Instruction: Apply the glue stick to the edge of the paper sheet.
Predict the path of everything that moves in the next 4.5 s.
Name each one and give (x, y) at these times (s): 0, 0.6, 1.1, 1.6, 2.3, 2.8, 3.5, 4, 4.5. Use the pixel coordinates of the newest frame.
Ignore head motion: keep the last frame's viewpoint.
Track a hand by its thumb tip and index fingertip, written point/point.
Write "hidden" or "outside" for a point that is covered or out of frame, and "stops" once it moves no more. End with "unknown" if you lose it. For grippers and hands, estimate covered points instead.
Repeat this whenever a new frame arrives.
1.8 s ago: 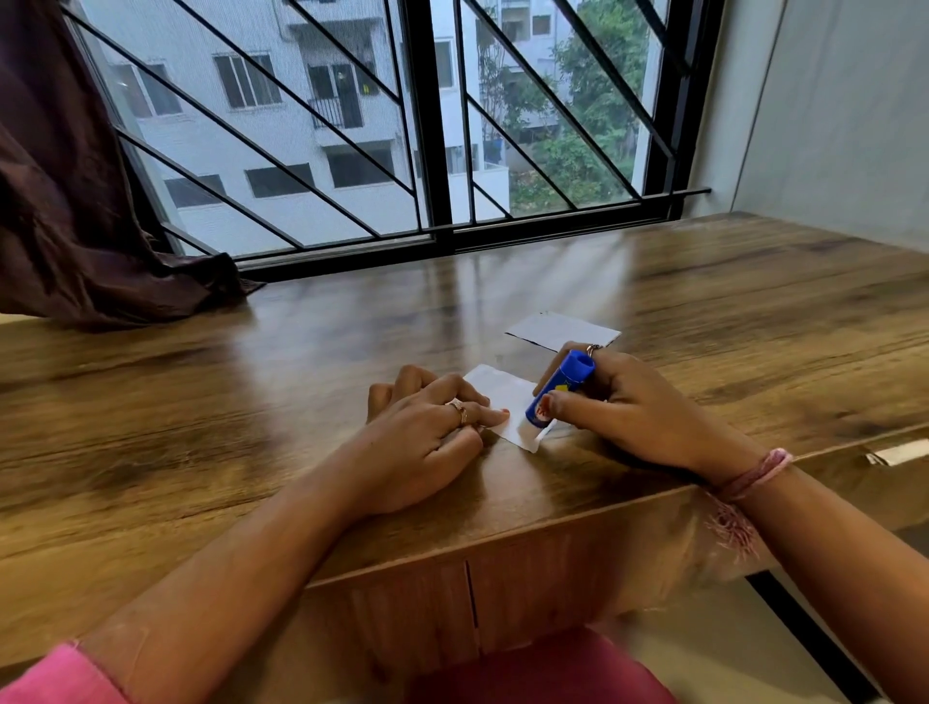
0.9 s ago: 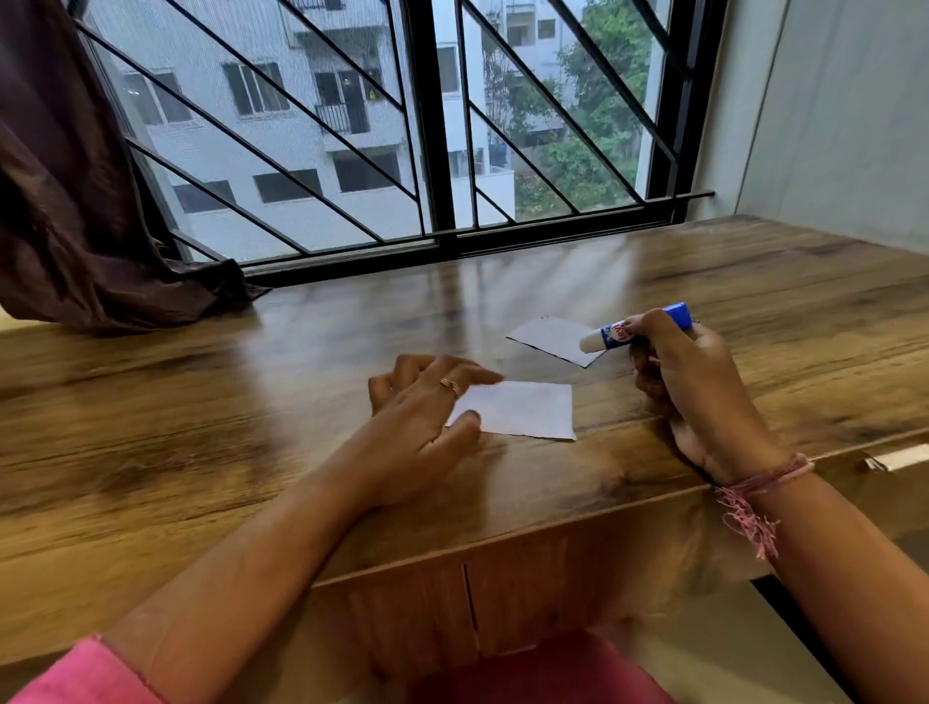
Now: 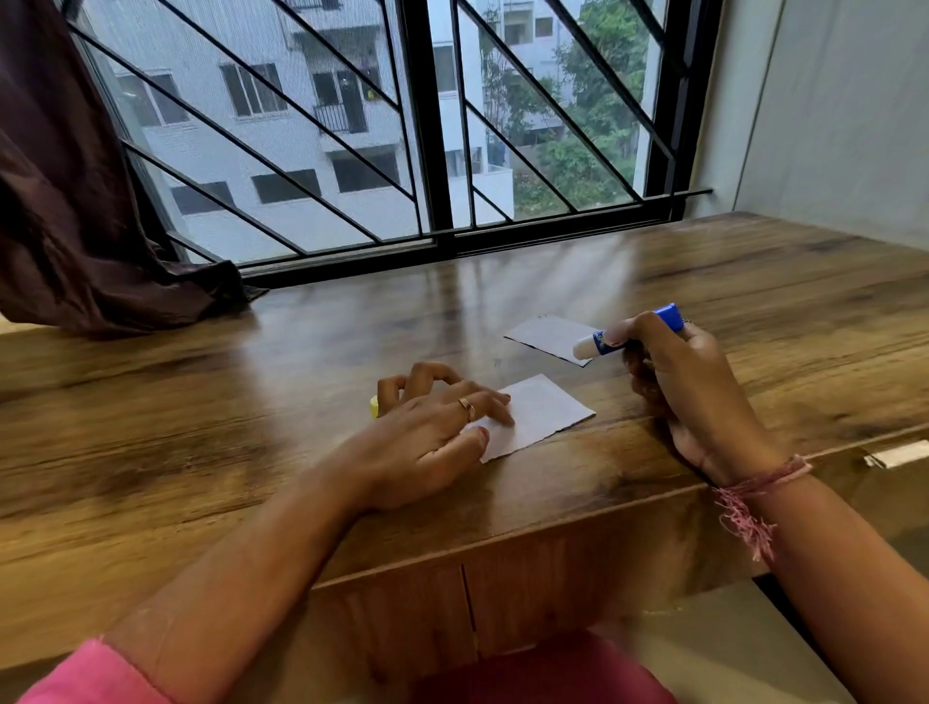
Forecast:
blue glue stick: (629, 332) (611, 344) (597, 363) (599, 362) (592, 369) (590, 374) (580, 387) (575, 396) (570, 404)
left hand: (485, 422)/(521, 416) (492, 427)/(533, 400) (491, 423)/(533, 411) stops
right hand: (615, 326)/(611, 337) (596, 338)/(600, 343) (581, 358)/(586, 366) (584, 356)/(587, 362) (578, 361)/(582, 372) (575, 369)/(573, 378) (563, 386)/(566, 395) (556, 402)/(557, 409) (556, 411)/(549, 413)

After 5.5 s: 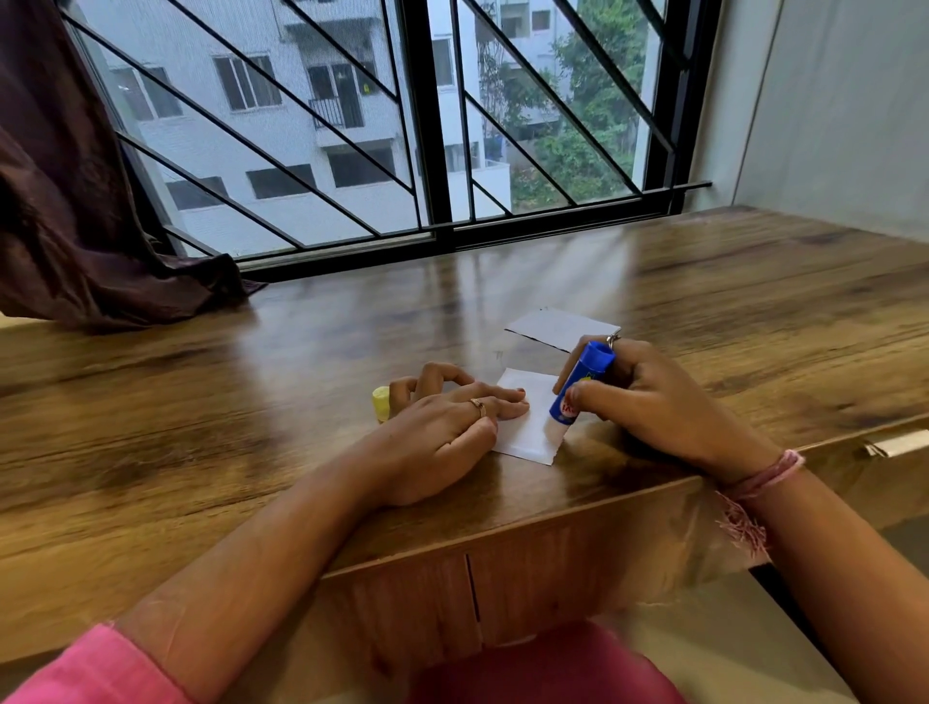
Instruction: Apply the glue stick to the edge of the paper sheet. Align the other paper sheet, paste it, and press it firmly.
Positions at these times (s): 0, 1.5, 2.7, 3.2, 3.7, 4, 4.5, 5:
blue glue stick: (579, 386) (624, 333) (524, 336) (416, 320) (400, 351) stops
left hand: (495, 417)/(533, 407) (493, 413)/(537, 399) (323, 325)/(331, 307) (331, 336)/(338, 320) stops
right hand: (566, 393)/(561, 399) (615, 330)/(602, 337) (523, 359)/(516, 335) (428, 343)/(419, 325) (416, 371)/(405, 354) (417, 373)/(403, 356) (437, 355)/(424, 326) (573, 296)/(575, 277)

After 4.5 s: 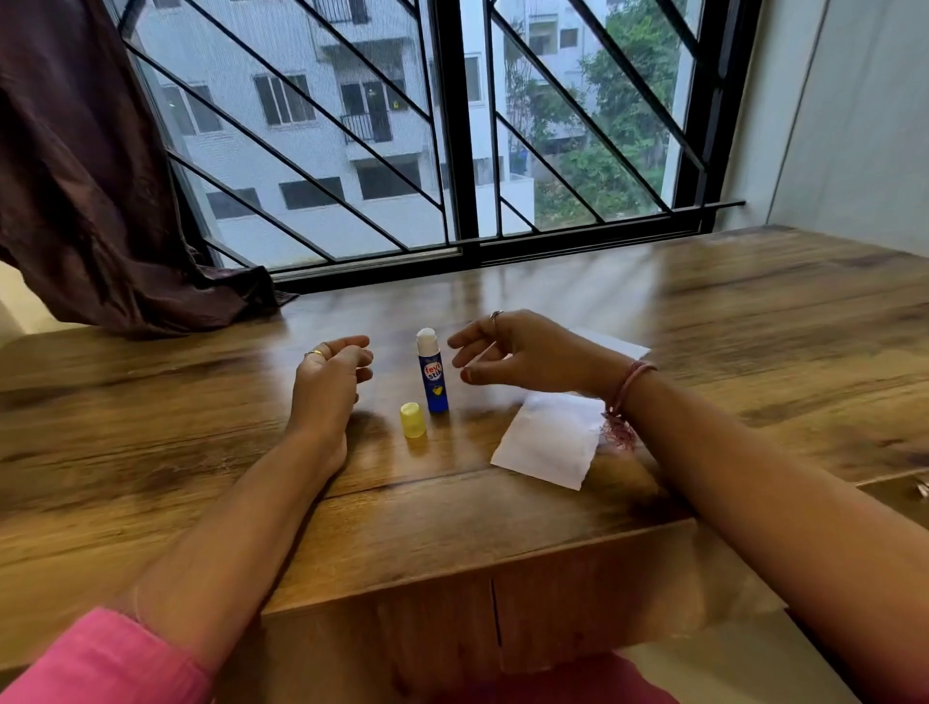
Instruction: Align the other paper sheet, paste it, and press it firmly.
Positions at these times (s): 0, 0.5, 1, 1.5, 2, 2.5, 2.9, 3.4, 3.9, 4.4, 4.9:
white paper sheet: (552, 438) (552, 438) (552, 438) (552, 438) (552, 438) (571, 429) (571, 427) (563, 430) stops
white paper sheet: (613, 345) (613, 345) (592, 350) (614, 354) (628, 353) (636, 353) (635, 353) (636, 345) (624, 345) (622, 344) (562, 361)
left hand: (362, 353)/(368, 336) (364, 352)/(370, 338) (362, 353)/(372, 338) (358, 343)/(374, 326) (510, 420)/(530, 409) (610, 455)/(583, 409) (610, 460)/(586, 422) (538, 453)/(570, 433) (533, 446)/(569, 431) (486, 412)/(498, 417) (470, 446)/(492, 431)
right hand: (464, 373)/(452, 344) (602, 316)/(605, 297) (583, 352)/(611, 325) (598, 370)/(610, 328) (610, 355)/(611, 329) (615, 354)/(611, 331) (618, 353)/(612, 330) (620, 341)/(610, 320) (620, 345)/(610, 324) (618, 343)/(610, 324) (575, 350)/(556, 340)

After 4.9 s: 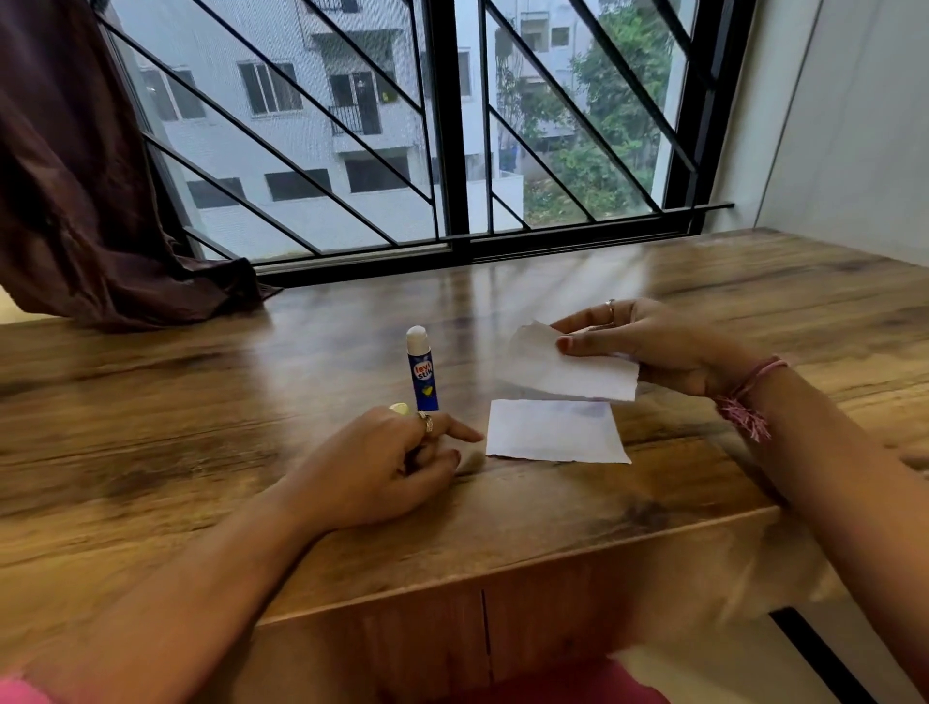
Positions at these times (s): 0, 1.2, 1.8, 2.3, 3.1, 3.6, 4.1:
white paper sheet: (556, 431) (554, 440) (560, 451) (566, 455) (579, 458) stops
white paper sheet: (569, 366) (558, 394) (559, 409) (557, 413) (557, 418) stops
right hand: (571, 350)/(550, 340) (550, 372)/(525, 372) (546, 383)/(526, 379) (544, 386)/(521, 381) stops

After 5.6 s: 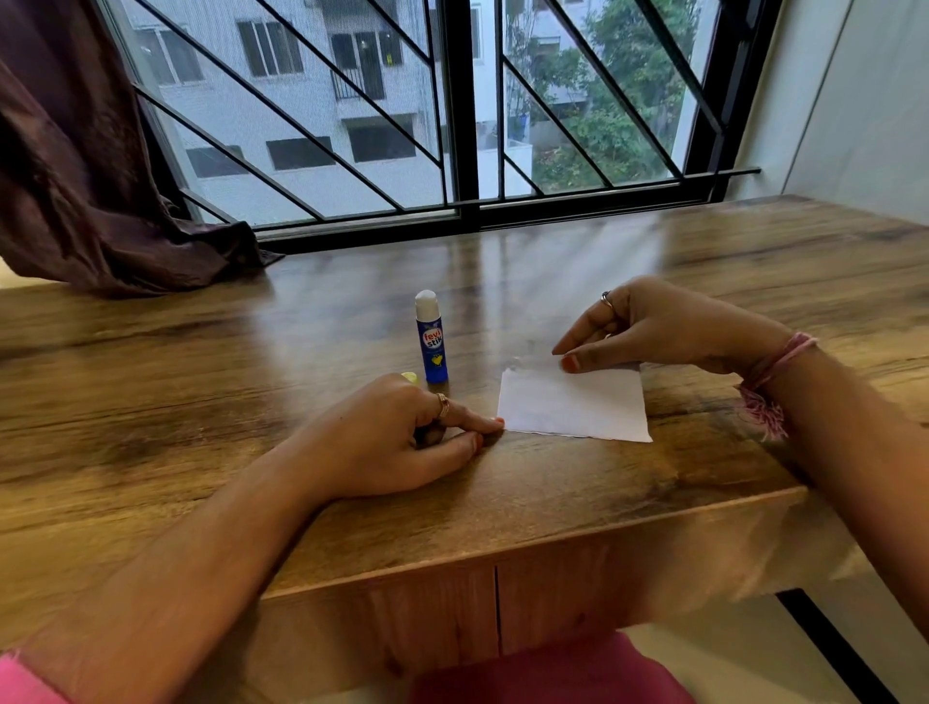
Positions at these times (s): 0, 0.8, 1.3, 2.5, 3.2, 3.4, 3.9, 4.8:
right hand: (568, 364)/(558, 356) (565, 367)/(554, 357) (593, 396)/(553, 354) (582, 388)/(551, 350) (548, 391)/(513, 409) (556, 395)/(518, 412) (632, 412)/(587, 426) (645, 384)/(628, 363)

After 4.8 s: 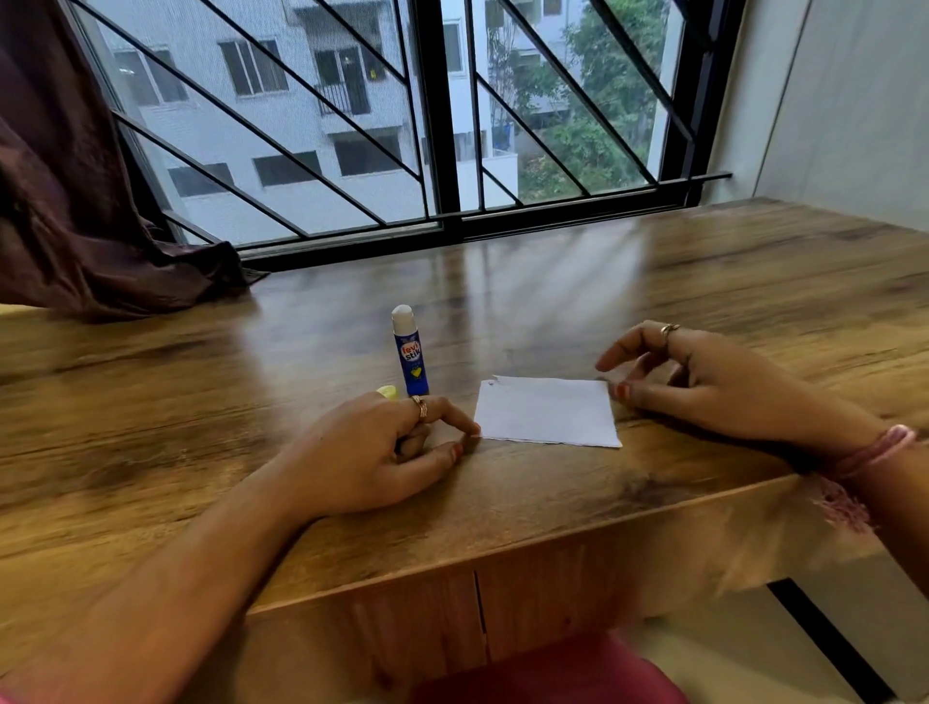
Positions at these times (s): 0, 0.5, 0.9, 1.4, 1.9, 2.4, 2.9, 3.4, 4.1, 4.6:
white paper sheet: (546, 411) (546, 420) (544, 420) (539, 435) (540, 437) (538, 435) (567, 427) (561, 425) stops
left hand: (460, 444)/(481, 427) (463, 438)/(481, 411) (524, 497)/(556, 456) (535, 531)/(568, 482) (535, 535)/(566, 483) (538, 517)/(564, 478) (491, 457)/(517, 414) (520, 534)/(563, 471) (517, 547)/(563, 470) (522, 531)/(560, 473)
right hand: (616, 389)/(600, 369) (604, 412)/(582, 385) (620, 392)/(592, 378) (624, 450)/(571, 433) (628, 496)/(550, 467) (674, 445)/(590, 434) (614, 491)/(520, 473) (615, 497)/(522, 468) (679, 418)/(603, 409) (658, 404)/(614, 384)

